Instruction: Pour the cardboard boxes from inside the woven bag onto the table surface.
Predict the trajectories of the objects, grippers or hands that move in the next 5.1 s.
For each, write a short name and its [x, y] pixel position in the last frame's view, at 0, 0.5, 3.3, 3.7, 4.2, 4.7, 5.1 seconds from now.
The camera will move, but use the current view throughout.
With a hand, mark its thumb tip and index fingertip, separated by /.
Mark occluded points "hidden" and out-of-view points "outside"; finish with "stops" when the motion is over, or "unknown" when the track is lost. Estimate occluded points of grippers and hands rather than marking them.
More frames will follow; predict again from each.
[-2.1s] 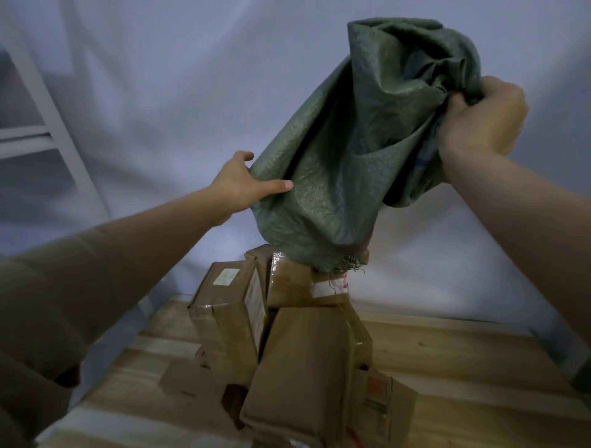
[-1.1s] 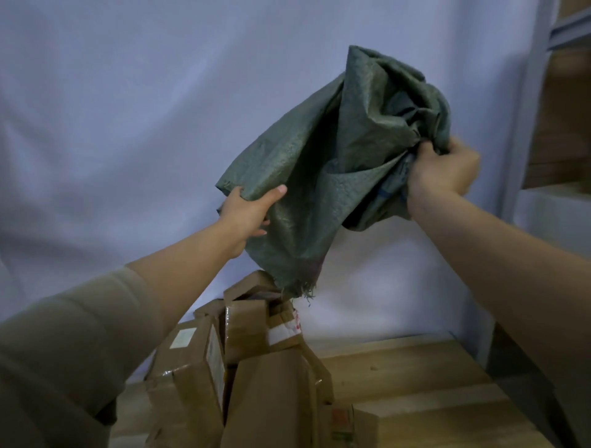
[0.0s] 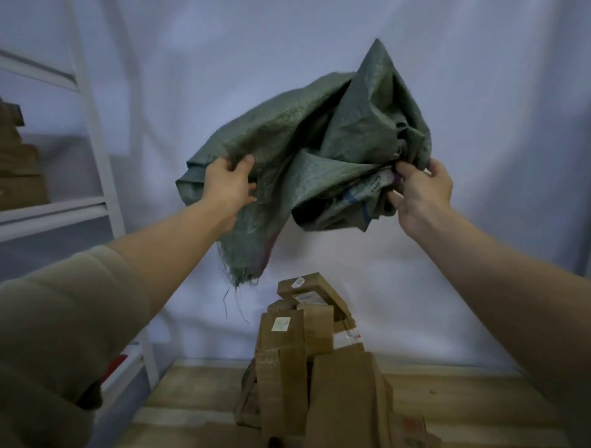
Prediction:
green woven bag: [309, 157] [276, 284] [286, 314] [289, 310] [301, 299] [286, 242] [294, 275]
long cardboard box with white and yellow label: [282, 369] [282, 369] outside outside outside stops
left hand: [250, 154]/[247, 152] [261, 209]/[230, 200] outside outside/[262, 447] [214, 347]/[180, 322] [162, 216]/[163, 208] [179, 224]/[181, 224]
right hand: [398, 167]/[407, 157] [386, 226]/[393, 216] [355, 242]/[354, 245] [360, 243]/[360, 249] [350, 234]/[350, 239] [396, 168]/[396, 175] [423, 189]/[423, 199]

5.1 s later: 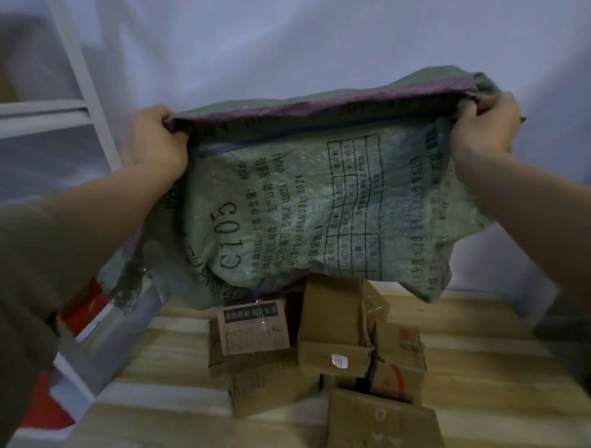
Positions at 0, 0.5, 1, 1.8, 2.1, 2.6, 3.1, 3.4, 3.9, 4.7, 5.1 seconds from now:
green woven bag: [314, 194] [327, 231] [341, 225] [402, 329] [361, 332] [329, 314] [340, 323] [358, 311] [312, 292] [250, 347] [228, 341]
left hand: [182, 129]/[183, 130] [181, 147]/[166, 158] [182, 127]/[193, 148] [213, 257]/[195, 285] [217, 280]/[202, 278] [254, 299]/[237, 298] [337, 335]/[324, 260] [351, 361]/[343, 290] [351, 373]/[329, 348] [232, 387]/[206, 356] [190, 380]/[166, 353]
right hand: [474, 96]/[474, 107] [510, 137]/[507, 146] [522, 116]/[514, 121] outside [556, 309]/[545, 318] [442, 325]/[446, 330] [437, 340]/[461, 363] [462, 322]/[465, 324] [349, 215]/[337, 212] [297, 306]/[342, 278] [259, 279]/[262, 272]

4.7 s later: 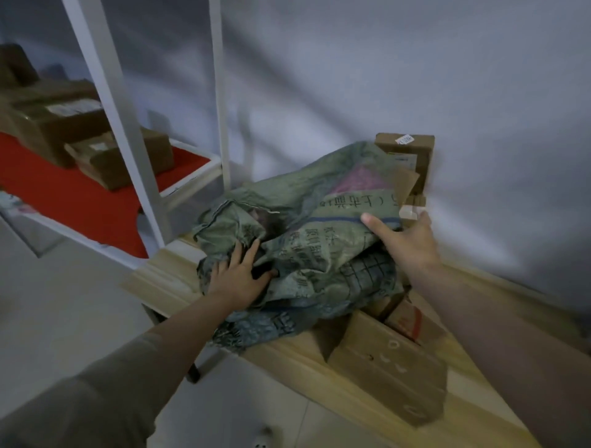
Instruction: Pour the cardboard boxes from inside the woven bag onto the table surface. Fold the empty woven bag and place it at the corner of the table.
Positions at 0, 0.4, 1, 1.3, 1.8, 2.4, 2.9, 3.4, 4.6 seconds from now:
green woven bag: [300, 240] [285, 223] [460, 239] [431, 226] [378, 225] [366, 224] [450, 180] [585, 232] [560, 313]
left hand: [275, 267]/[259, 237] [250, 239]/[231, 219] [448, 298]/[426, 259] [430, 306]/[416, 281] [368, 217]/[377, 201] [342, 231]/[351, 212] [424, 163]/[421, 160] [545, 209]/[543, 200] [508, 269]/[503, 268]
right hand: [360, 213]/[408, 211] [333, 176]/[335, 172] outside [477, 208]/[476, 169] [370, 259]/[361, 234] [415, 232]/[417, 231] [523, 174]/[520, 168] outside [555, 329]/[565, 302]

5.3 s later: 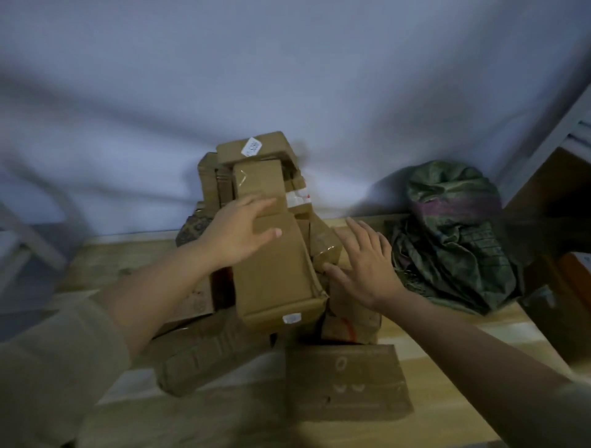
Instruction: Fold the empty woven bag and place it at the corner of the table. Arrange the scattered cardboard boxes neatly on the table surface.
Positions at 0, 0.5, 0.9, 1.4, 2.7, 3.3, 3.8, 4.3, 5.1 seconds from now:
cardboard box with black printed banner: [189, 300] [189, 300] [125, 286] [58, 336] stops
long cardboard box with white and yellow label: [211, 353] [211, 353] [211, 353] [211, 353] [211, 353] [211, 353] [226, 339] [220, 364] [207, 397]
cardboard box with white smiley print: [346, 381] [346, 381] [346, 381] [346, 381] [346, 381] [346, 381] [346, 381] [343, 379] [335, 393]
red box: hidden hidden [244, 270] [244, 270] [244, 270] [237, 275] [229, 278] stops
cardboard box with red stripe: [353, 316] [353, 316] [415, 333] hidden hidden hidden [512, 346] stops
large cardboard box with small white sticker: [275, 272] [273, 251] [352, 226] [391, 223] stops
cardboard box with black handling symbols: hidden hidden [301, 297] [301, 297] [301, 297] [308, 263] [288, 268] stops
thin plain cardboard box: hidden hidden [269, 232] hidden [297, 229] [354, 204] [336, 222] stops
left hand: [282, 228]/[276, 196] [225, 239]/[226, 212] [199, 302]/[200, 273] [300, 202]/[294, 158] [267, 266]/[250, 226] [230, 283]/[218, 254] [243, 342]/[221, 296] [226, 377]/[207, 326] outside/[197, 426]
right hand: [325, 262]/[335, 226] [233, 321]/[221, 275] [354, 275]/[335, 243] [266, 229]/[264, 179] [257, 265]/[239, 235] [335, 250]/[318, 226] [301, 365]/[288, 302] [325, 427]/[304, 340] outside/[312, 370]

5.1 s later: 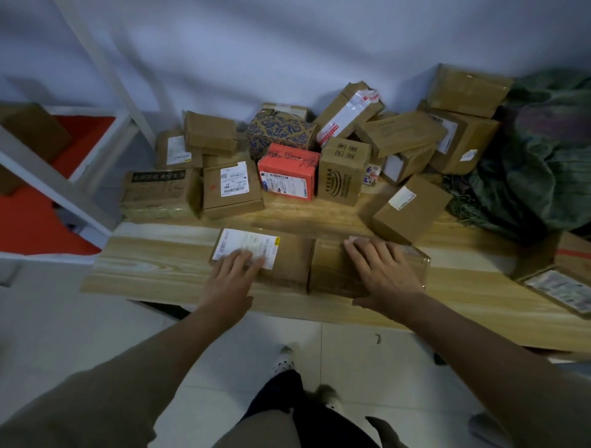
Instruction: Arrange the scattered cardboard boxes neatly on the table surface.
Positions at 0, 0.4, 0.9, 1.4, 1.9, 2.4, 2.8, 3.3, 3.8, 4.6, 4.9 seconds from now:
cardboard box with black printed banner: [161, 194] [161, 194] [161, 194] [161, 194] [161, 194] [161, 194] [162, 207] [155, 250] [128, 267] [132, 272] [132, 272]
cardboard box with white smiley print: [368, 270] [368, 280] [378, 273] [387, 269] stops
square flat cardboard box with shipping label: [232, 187] [232, 187] [232, 187] [232, 187] [232, 187] [232, 187] [232, 187] [232, 187] [228, 183] [163, 206] [153, 204]
left hand: [247, 312]/[254, 265] [306, 282]/[303, 278] [293, 294]/[286, 248] [269, 245]/[246, 220] [165, 193]/[126, 175] [101, 159]/[125, 187] [116, 210]/[113, 199] [102, 216]/[98, 235] [150, 231]/[140, 227] [154, 200]/[135, 198] [166, 172]/[153, 163]
right hand: [355, 307]/[351, 240] [379, 323]/[370, 272] [379, 300]/[380, 242] [328, 252]/[335, 216] [210, 213]/[218, 183] [177, 158]/[168, 177] [172, 207]/[185, 206] [174, 227]/[185, 225] [194, 201]/[209, 190] [180, 204]/[187, 210] [193, 174]/[207, 169]

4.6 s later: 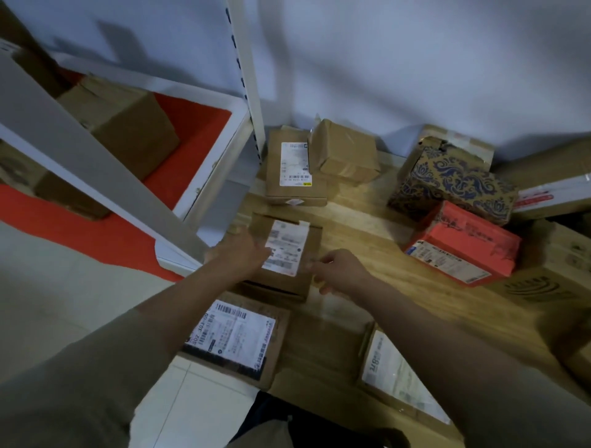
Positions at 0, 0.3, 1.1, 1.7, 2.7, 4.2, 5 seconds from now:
small brown cardboard box: [344, 151] [344, 151] [342, 150] [343, 177] [366, 149] stops
red box: [464, 245] [464, 245] [464, 245] [464, 245] [465, 241] [359, 198] [369, 188]
blue floral patterned box: [454, 187] [454, 187] [454, 187] [454, 187] [454, 187] [444, 187] [453, 222]
left hand: [271, 246]/[243, 231] [291, 210]/[270, 185] [323, 145]/[301, 151] [313, 189]/[322, 149] [332, 203]/[326, 196] [368, 225]/[366, 207] [433, 206]/[413, 207]
right hand: [308, 265]/[314, 274] [324, 218]/[336, 207] [339, 146]/[380, 157] [381, 152]/[364, 177] [433, 207]/[465, 193] [437, 205]/[497, 161] [453, 279]/[506, 223]

